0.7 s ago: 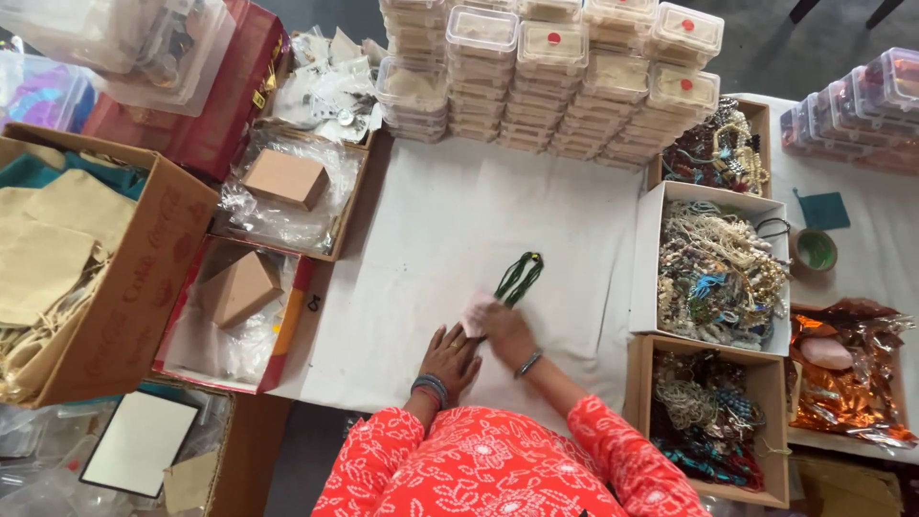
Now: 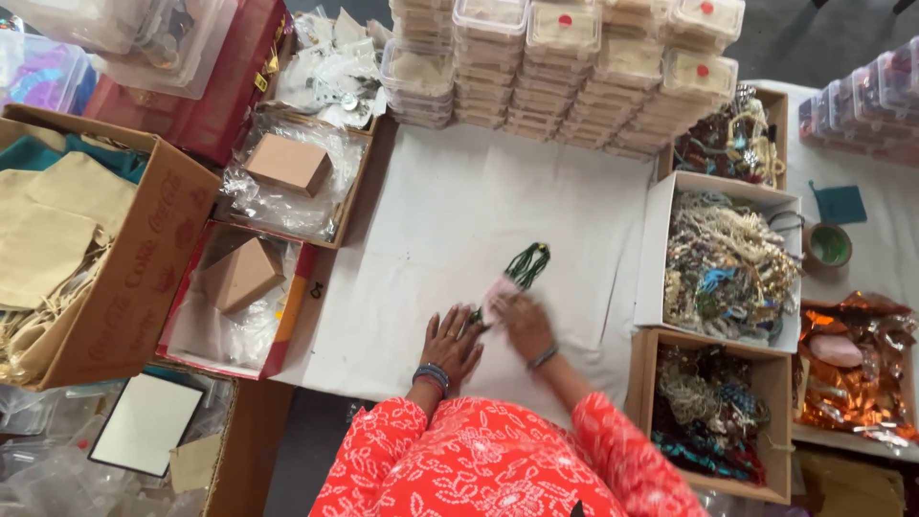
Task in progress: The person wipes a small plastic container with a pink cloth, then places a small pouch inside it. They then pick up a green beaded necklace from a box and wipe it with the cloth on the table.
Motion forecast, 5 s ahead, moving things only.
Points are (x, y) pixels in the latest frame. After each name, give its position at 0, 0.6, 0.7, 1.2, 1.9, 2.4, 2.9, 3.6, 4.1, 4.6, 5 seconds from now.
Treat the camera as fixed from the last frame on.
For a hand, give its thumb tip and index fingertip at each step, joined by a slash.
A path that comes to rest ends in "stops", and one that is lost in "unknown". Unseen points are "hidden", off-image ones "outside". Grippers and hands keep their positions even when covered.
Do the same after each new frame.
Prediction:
green beaded necklace: (518, 277) (509, 287) (507, 289) (502, 291) (504, 293) (505, 293) (508, 291) (522, 290) (507, 314) (512, 285) (514, 272)
pink cloth: (501, 293) (515, 293) (543, 272) (500, 268) (533, 241) (538, 268) (531, 281) (563, 304) (563, 305) (562, 303) (505, 292)
left hand: (479, 348)/(478, 323) (478, 347)/(477, 323) (478, 346)/(479, 320) (476, 345)/(479, 322) (476, 345)/(478, 322) (474, 346)/(478, 324) (474, 347)/(477, 325) (487, 318)/(490, 311) (540, 277)/(539, 272) (495, 358)/(492, 322) (485, 358)/(487, 328)
right hand: (508, 316)/(495, 295) (523, 307)/(514, 286) (544, 287)/(536, 268) (507, 286)/(495, 272) (536, 267)/(524, 243) (548, 285)/(537, 270) (544, 302)/(528, 282) (561, 326)/(557, 308) (562, 326)/(559, 307) (559, 320)/(554, 304) (519, 314)/(504, 294)

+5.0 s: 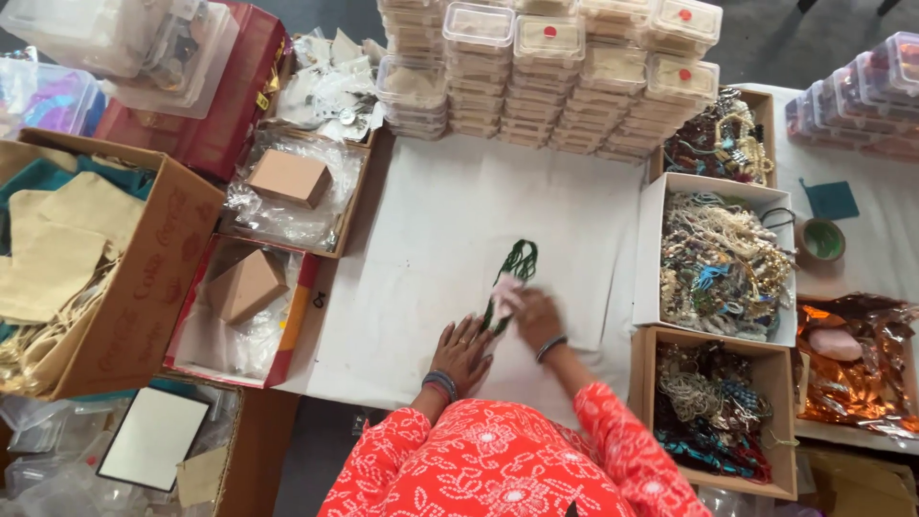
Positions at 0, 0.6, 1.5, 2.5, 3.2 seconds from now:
green beaded necklace: (514, 273) (505, 289) (518, 282) (510, 294) (510, 292)
pink cloth: (505, 293) (498, 271) (505, 282) (542, 265) (539, 274)
right hand: (521, 314)/(505, 295) (503, 282)/(491, 268) (513, 309)/(502, 287) (549, 280)/(541, 261) (543, 297)/(539, 280)

